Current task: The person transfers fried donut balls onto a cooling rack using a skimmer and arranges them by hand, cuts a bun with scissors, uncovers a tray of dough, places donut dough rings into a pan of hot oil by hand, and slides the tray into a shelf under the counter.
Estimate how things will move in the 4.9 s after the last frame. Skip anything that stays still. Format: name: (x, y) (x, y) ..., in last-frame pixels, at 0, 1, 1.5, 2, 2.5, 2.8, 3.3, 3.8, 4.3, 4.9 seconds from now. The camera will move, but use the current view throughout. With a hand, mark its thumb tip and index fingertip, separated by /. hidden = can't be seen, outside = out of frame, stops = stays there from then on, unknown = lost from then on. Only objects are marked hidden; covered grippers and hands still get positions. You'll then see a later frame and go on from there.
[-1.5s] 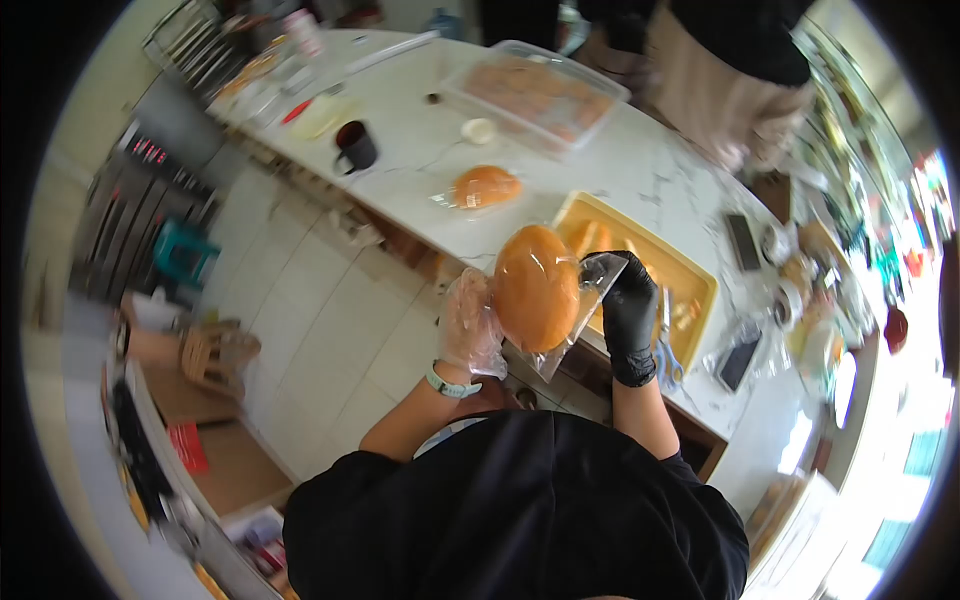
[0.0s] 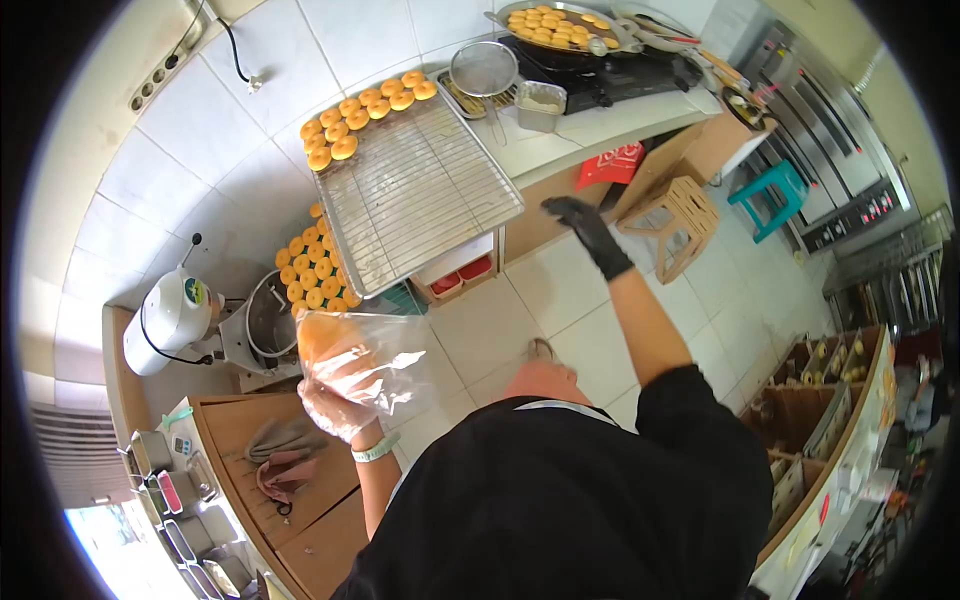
bun in clear plastic bag: (345, 357) (431, 210) (419, 233) (422, 230) (420, 256) (423, 288) (411, 283) (425, 255) (427, 240) (426, 240)
metal mesh skimmer: (485, 69) (485, 69) (485, 69) (485, 69) (485, 69) (490, 76) outside (596, 14) (574, 32) (561, 26)
left hand: (340, 373)/(320, 375) (434, 219)/(414, 220) (425, 242)/(406, 246) (427, 235)/(405, 247) (407, 273)/(399, 278) (417, 311)/(405, 315) (418, 294)/(406, 308) (418, 272)/(414, 277) (424, 247)/(422, 264) (416, 255)/(421, 257)
right hand: (558, 205)/(546, 204) (634, 29)/(636, 30) (620, 32)/(622, 32) (609, 26)/(613, 29) (524, 141)/(523, 138) (489, 120)/(489, 123) (612, 27)/(607, 22) (642, 44)/(645, 47) (621, 33)/(619, 37) (626, 34)/(619, 37)

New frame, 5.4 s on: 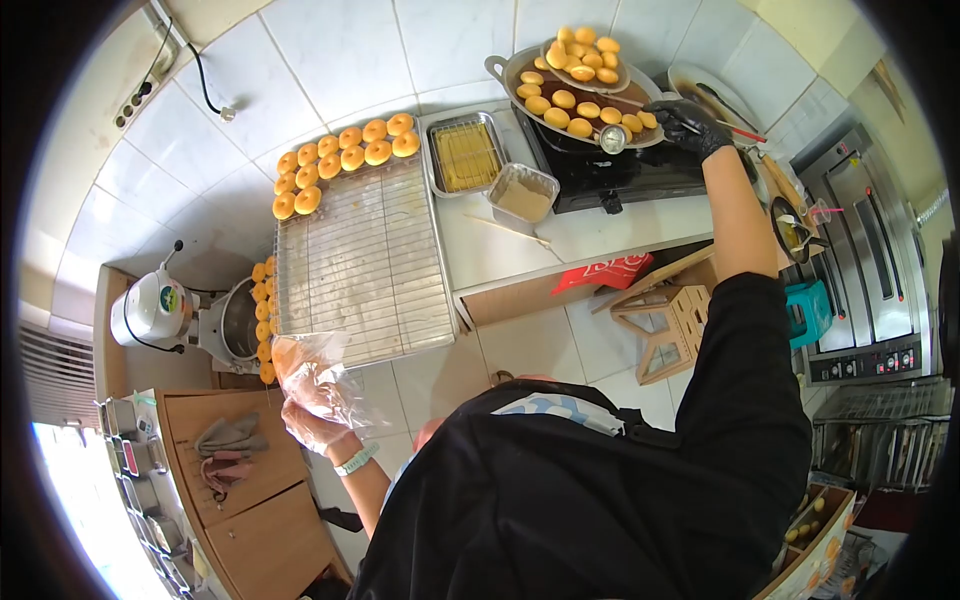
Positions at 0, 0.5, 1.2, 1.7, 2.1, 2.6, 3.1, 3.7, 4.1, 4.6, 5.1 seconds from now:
bun in clear plastic bag: (310, 372) (305, 382) (277, 432) (253, 412) (241, 396) (247, 398) (250, 400) (253, 402) (249, 399) stops
metal mesh skimmer: (585, 63) (516, 45) (449, 133) (451, 141) (444, 108) (441, 123) (435, 127) (436, 157) (372, 215) (350, 174) (619, 37)
batch of fried donut balls: (583, 55) (511, 40) (449, 129) (451, 141) (446, 107) (443, 122) (440, 123) (436, 154) (379, 213) (349, 227) (349, 227)
left hand: (316, 384)/(297, 396) (289, 402)/(297, 401) (260, 453)/(266, 439) (256, 420)/(245, 429) (229, 411)/(233, 413) (246, 411)/(239, 420) (254, 408)/(244, 414) (260, 413)/(243, 425) (230, 420)/(241, 411) (229, 418)/(237, 409) (242, 413)/(247, 412)
right hand: (656, 105)/(647, 109) (635, 97)/(619, 92) (465, 201)/(467, 205) (462, 203)/(463, 205) (459, 192)/(462, 190) (459, 197)/(462, 196) (457, 196)/(460, 198) (466, 236)/(473, 229) (434, 286)/(437, 269) (416, 246)/(418, 218) (652, 107)/(658, 97)

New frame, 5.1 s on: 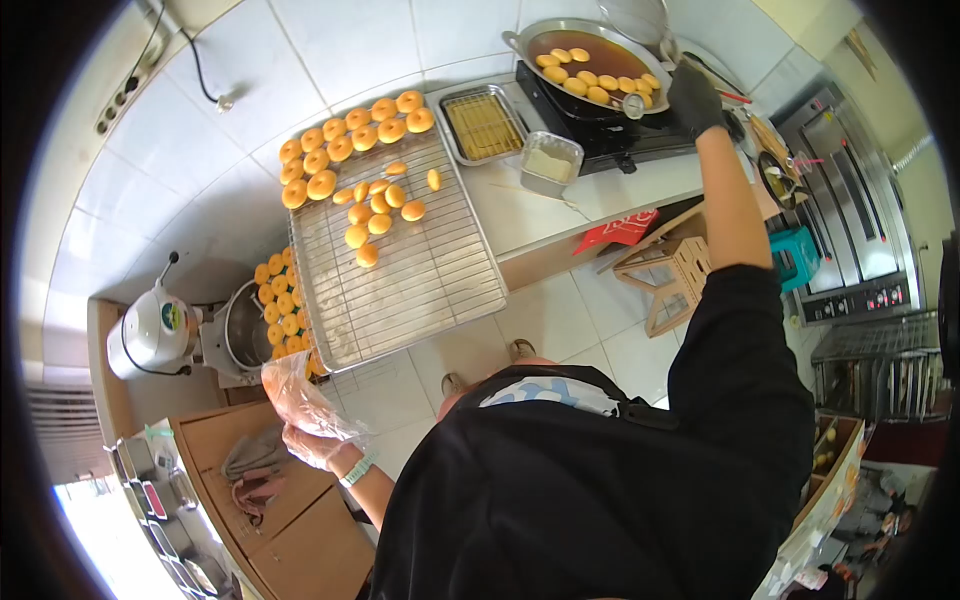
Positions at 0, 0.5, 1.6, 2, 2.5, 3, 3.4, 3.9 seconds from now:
metal mesh skimmer: (633, 15) (654, 77) (601, 65) (587, 69) (576, 63) (578, 68) (577, 62) (588, 52)
batch of fried donut balls: (590, 81) (590, 81) (568, 66) (571, 63) (572, 59) (575, 65) (575, 58) (587, 49)
right hand: (676, 78)/(678, 70) (687, 96)/(690, 100) (668, 89)/(669, 93) (665, 85)/(654, 81) (647, 112)/(631, 95) (660, 104)/(644, 89) (643, 90)/(632, 80) (635, 75)/(627, 77)

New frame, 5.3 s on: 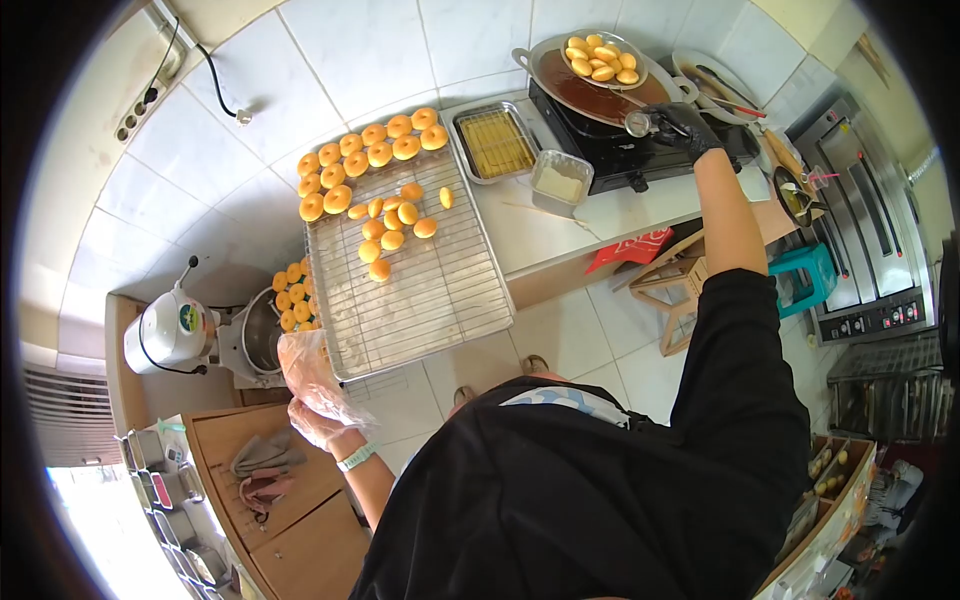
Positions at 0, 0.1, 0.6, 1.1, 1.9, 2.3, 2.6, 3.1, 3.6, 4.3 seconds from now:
bun in clear plastic bag: (310, 372) (311, 372) (314, 375) (315, 382) (306, 399) (305, 405) (308, 402) stops
metal mesh skimmer: (605, 63) (599, 64) (605, 48) (592, 54) (482, 104) (484, 130) stops
batch of fried donut balls: (602, 60) (599, 61) (610, 32) (589, 50) (477, 103) (476, 127) (476, 121) (476, 123) stops
left hand: (294, 398)/(302, 391) (294, 398)/(301, 390) (301, 396)/(307, 392) (303, 403)/(311, 399) (288, 422)/(295, 414) (291, 426)/(299, 420) stops
right hand: (651, 106)/(645, 110) (652, 108)/(646, 109) (664, 102)/(656, 106) (660, 106)/(648, 107) (514, 176)/(513, 172) (509, 185)/(509, 183) (509, 197)/(510, 197) (511, 192)/(512, 194) (513, 194)/(513, 198) (514, 186)/(515, 185)

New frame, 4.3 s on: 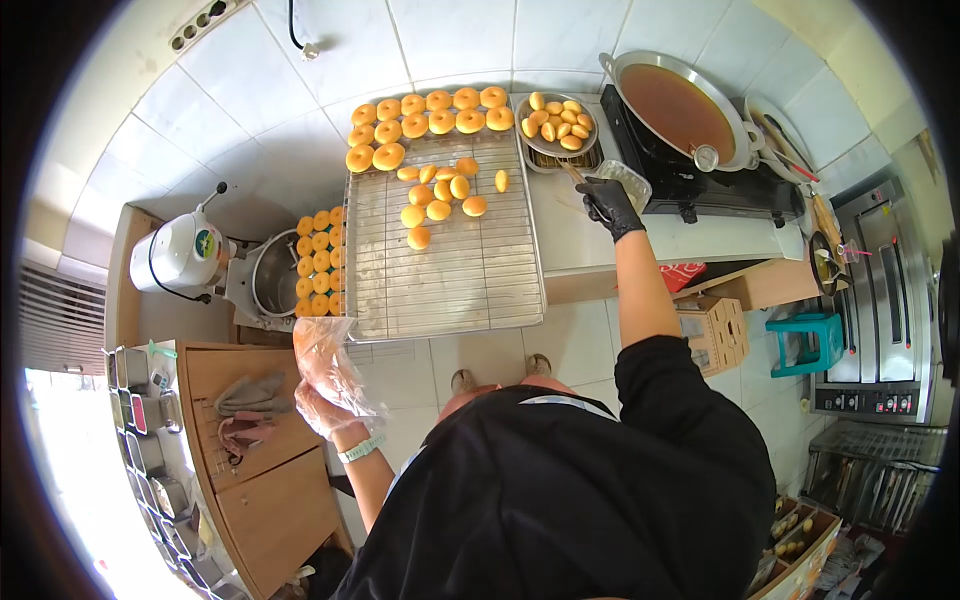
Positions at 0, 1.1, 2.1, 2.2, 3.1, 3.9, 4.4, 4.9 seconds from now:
bun in clear plastic bag: (326, 360) (332, 352) (325, 351) (326, 351) (323, 392) (290, 376) (304, 368) (298, 376)
metal mesh skimmer: (557, 124) (551, 132) (491, 132) (524, 104) (559, 110) stops
batch of fried donut balls: (557, 122) (544, 130) (452, 218) (452, 218) hidden hidden hidden hidden
left hand: (304, 380)/(312, 372) (307, 373)/(313, 365) (303, 375)/(311, 367) (305, 376)/(314, 368) (305, 413)/(312, 406) (273, 395)/(279, 389) (287, 388)/(295, 380) (286, 399)/(292, 391)
right hand: (578, 188)/(579, 187) (580, 206)/(580, 199) (570, 233)/(571, 200) (573, 220)/(582, 191) (466, 178)/(465, 161) (439, 165)/(444, 158) (369, 174)/(367, 161) (403, 175)/(401, 161)

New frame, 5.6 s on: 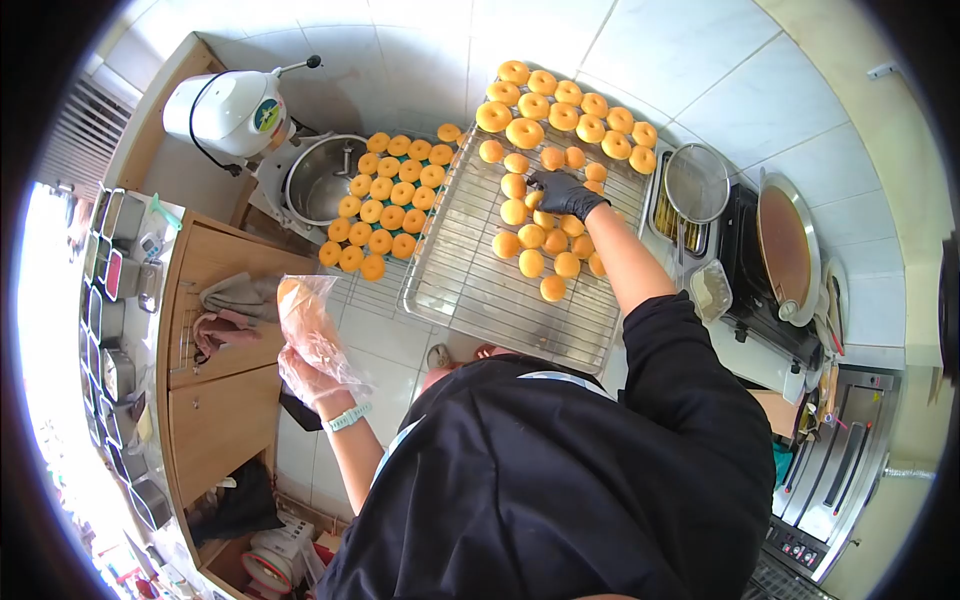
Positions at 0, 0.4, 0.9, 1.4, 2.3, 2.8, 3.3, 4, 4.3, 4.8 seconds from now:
bun in clear plastic bag: (310, 319) (307, 323) (302, 335) (307, 322) (308, 321) (310, 312) (307, 311) (314, 301) (316, 300) (321, 293)
fried donut ball: (534, 198) (531, 180) (524, 177) (539, 177) stops
left hand: (286, 344)/(296, 331) (285, 348)/(295, 335) (280, 356)/(289, 345) (282, 348)/(289, 337) (282, 346)/(290, 340) (287, 337)/(296, 330) (281, 334)/(289, 327) (287, 325)/(294, 317) (288, 324)/(296, 318) (292, 315)/(303, 308)
right hand: (538, 205)/(533, 192) (521, 206)/(531, 181) (511, 197)/(519, 178) (535, 215)/(542, 198) (533, 221)/(537, 208) (529, 249)/(529, 223) (576, 213)/(594, 203) (548, 211)/(566, 192) (565, 229)/(579, 215) (598, 219)/(606, 204)

